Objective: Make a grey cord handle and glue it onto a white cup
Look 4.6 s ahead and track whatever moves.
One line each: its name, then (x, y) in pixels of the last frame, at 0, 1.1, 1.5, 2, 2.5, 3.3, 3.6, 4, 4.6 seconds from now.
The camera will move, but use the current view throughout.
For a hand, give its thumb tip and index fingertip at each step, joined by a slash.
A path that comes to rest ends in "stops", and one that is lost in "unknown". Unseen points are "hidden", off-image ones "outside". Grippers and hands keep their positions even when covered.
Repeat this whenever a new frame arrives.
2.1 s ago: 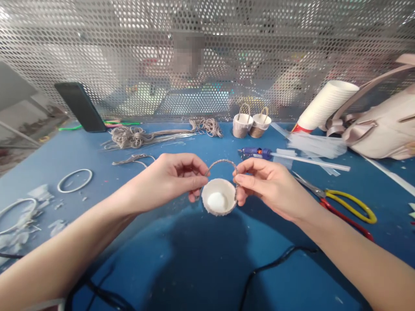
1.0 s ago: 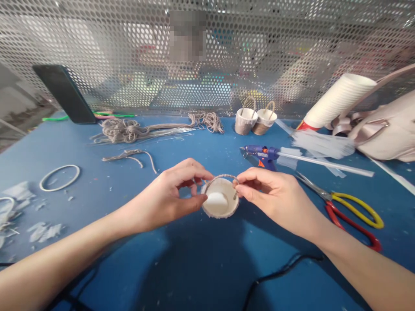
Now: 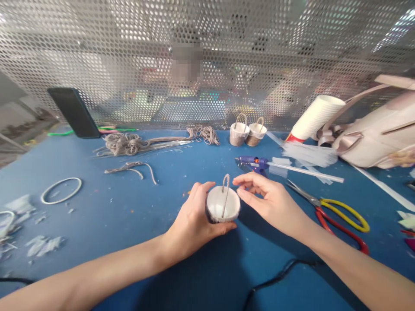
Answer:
small white paper cup: (222, 206) (227, 214) (227, 214) (227, 214) (226, 213) (224, 215) (226, 217) stops
grey cord handle: (226, 183) (220, 202) (224, 200) (212, 208) (209, 212) (201, 217) (203, 223) (206, 230) (206, 232)
blue hot glue gun: (255, 163) (255, 163) (257, 164) (280, 178) (269, 200) (272, 209) (272, 210) (268, 204) (263, 195)
left hand: (232, 224)/(218, 187) (215, 195)/(221, 190) (219, 193)/(225, 194) (219, 195)/(221, 198) (213, 197)/(222, 198) (209, 200)/(221, 202) (210, 205)/(224, 205) (212, 212)/(226, 208) (213, 213)/(226, 209)
right hand: (239, 189)/(233, 184) (267, 181)/(266, 171) (253, 173)/(253, 175) (264, 188)/(260, 199) (254, 213)/(244, 210) (260, 221)/(257, 229) (260, 220)/(255, 230) (258, 218)/(249, 218) (253, 209)/(253, 219)

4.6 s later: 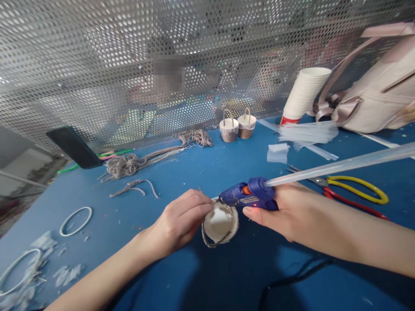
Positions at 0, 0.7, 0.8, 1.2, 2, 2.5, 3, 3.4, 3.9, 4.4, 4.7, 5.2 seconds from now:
grey cord handle: (205, 239) (203, 237) (203, 237) (203, 236) (203, 236) (203, 236) (203, 236) (202, 235) (202, 233) (202, 232) (203, 231) (203, 228)
blue hot glue gun: (249, 194) (245, 188) (244, 187) (244, 185) (241, 184) (243, 184) (242, 185) (242, 186) (243, 187) (241, 188) (241, 186) (263, 178)
right hand: (246, 207)/(250, 217) (244, 204)/(273, 218) (244, 203)/(270, 215) (244, 201)/(263, 208) (240, 200)/(261, 207) (244, 200)/(267, 205) (244, 202)/(252, 207) (241, 202)/(252, 209) (242, 204)/(248, 210) (242, 203)/(247, 209) (242, 203)/(254, 213) (254, 196)/(284, 213)

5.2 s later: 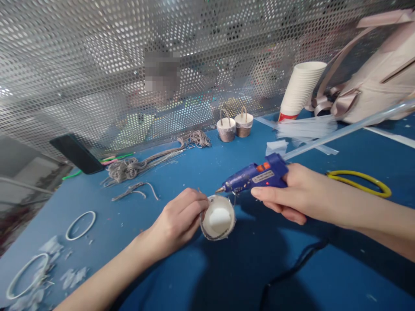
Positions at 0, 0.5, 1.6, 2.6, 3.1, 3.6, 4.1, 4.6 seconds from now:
small white paper cup: (218, 218) (218, 215) (216, 216) (216, 216) (216, 216) (216, 216) (217, 214) (216, 204)
grey cord handle: (202, 228) (205, 220) (204, 213) (209, 212) (208, 206) (210, 205) (216, 199) (215, 178)
blue hot glue gun: (257, 176) (245, 179) (233, 188) (232, 188) (231, 187) (231, 186) (235, 179) (258, 173)
left hand: (203, 212)/(215, 210) (206, 206)/(215, 206) (204, 197)/(208, 201) (206, 201)/(212, 199) (203, 199)/(209, 191) (201, 200)/(208, 193) (207, 234)/(218, 198) (225, 225)/(208, 193)
right hand: (250, 195)/(280, 211) (234, 196)/(235, 199) (227, 203)/(228, 196) (228, 200)/(228, 195) (227, 200)/(229, 195) (227, 199)/(228, 194) (227, 192)/(226, 192) (243, 185)/(241, 186)

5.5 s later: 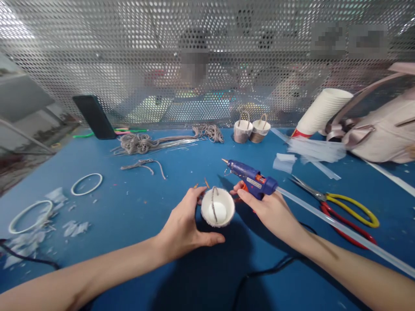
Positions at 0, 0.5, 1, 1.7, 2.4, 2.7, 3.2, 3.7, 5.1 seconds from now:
grey cord handle: (213, 198) (212, 198) (212, 203) (205, 208) (203, 213) stops
blue hot glue gun: (254, 180) (276, 203) (262, 205) (253, 185) (248, 184) (248, 181) (246, 183) (242, 183) (240, 184)
left hand: (222, 239)/(210, 190) (213, 195)/(219, 190) (216, 196)/(220, 196) (216, 200)/(221, 199) (212, 199)/(223, 200) (213, 200)/(222, 200) (213, 201)/(221, 200) (215, 202)/(222, 201) (217, 202)/(223, 200)
right hand: (240, 189)/(236, 189) (259, 211)/(261, 214) (255, 219)/(262, 225) (248, 201)/(266, 217) (245, 197)/(265, 216) (245, 197)/(266, 213) (246, 199)/(265, 210) (247, 202)/(269, 209) (263, 203)/(256, 213)

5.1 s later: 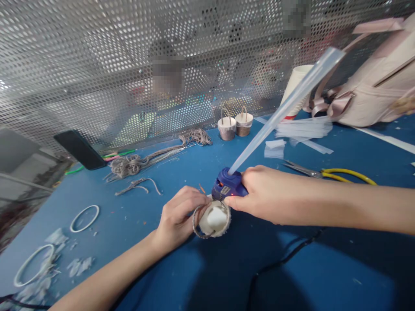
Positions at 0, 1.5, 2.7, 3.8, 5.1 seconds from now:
grey cord handle: (195, 224) (198, 218) (197, 219) (198, 222) (198, 215)
blue hot glue gun: (228, 186) (229, 187) (225, 189) (236, 203) (233, 192)
right hand: (254, 200)/(249, 211) (242, 205)/(247, 209) (227, 205)/(250, 212) (235, 217)/(247, 233) (233, 204)/(253, 225)

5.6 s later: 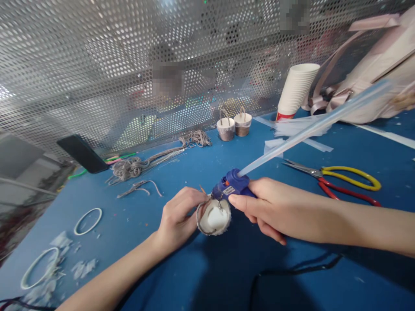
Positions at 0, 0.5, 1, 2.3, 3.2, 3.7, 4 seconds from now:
blue hot glue gun: (231, 187) (226, 191) (226, 189) (228, 191) (229, 190) (241, 185) (261, 179)
right hand: (231, 200)/(253, 222) (233, 215)/(245, 222) (233, 208)/(249, 222) (236, 218)/(247, 226) (235, 214)/(251, 227) (238, 200)/(263, 223) (256, 189)/(274, 220)

